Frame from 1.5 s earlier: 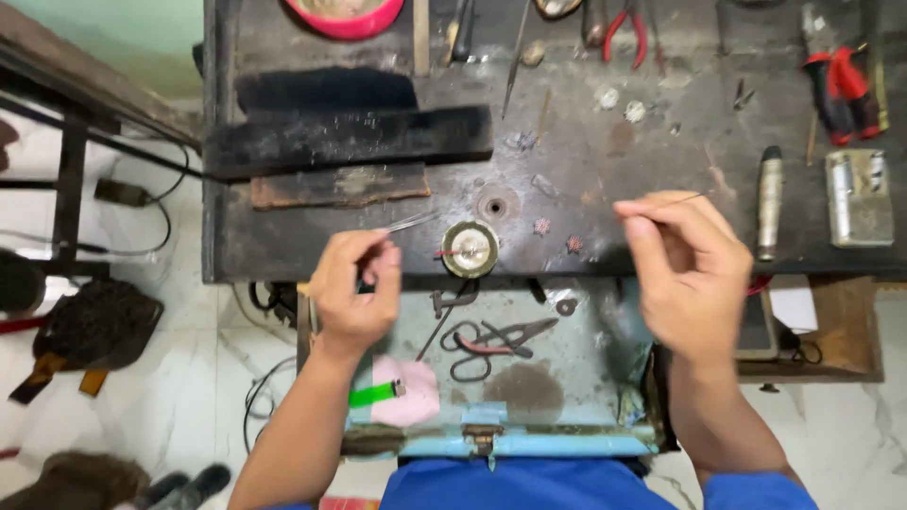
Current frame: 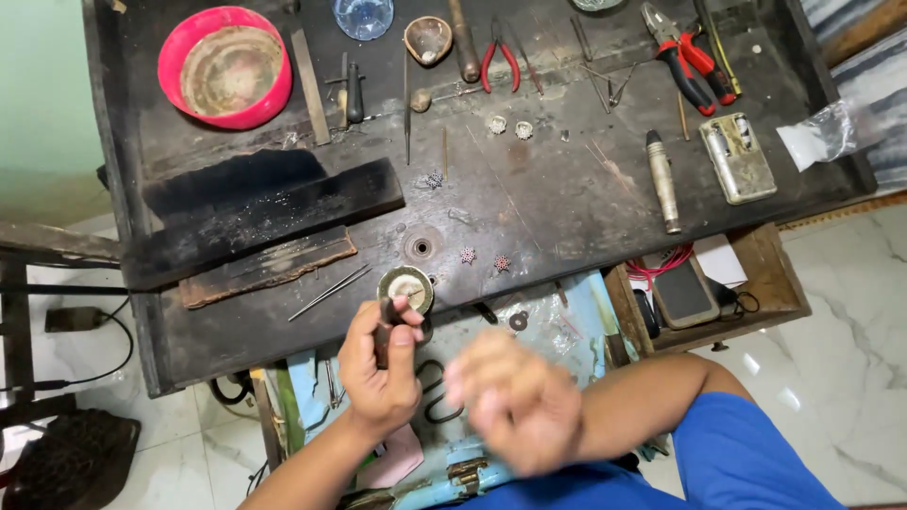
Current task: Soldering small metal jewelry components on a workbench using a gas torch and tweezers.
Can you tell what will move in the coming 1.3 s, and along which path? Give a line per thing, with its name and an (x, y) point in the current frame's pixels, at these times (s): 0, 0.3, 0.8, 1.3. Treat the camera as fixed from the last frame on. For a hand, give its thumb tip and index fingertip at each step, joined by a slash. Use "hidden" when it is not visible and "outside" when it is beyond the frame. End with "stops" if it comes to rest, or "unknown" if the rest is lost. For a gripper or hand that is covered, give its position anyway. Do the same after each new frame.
small dark pliers: (384, 331) (374, 336) (384, 322) (424, 345)
small wooden drawer: (706, 290) (699, 274) hidden hidden
left hand: (399, 332)/(403, 304) (389, 332)/(394, 303) (401, 320)/(393, 293) (436, 345)/(436, 309)
right hand: (477, 411)/(486, 410) (434, 450)/(448, 443) (439, 305)/(443, 294) (481, 305)/(493, 308)

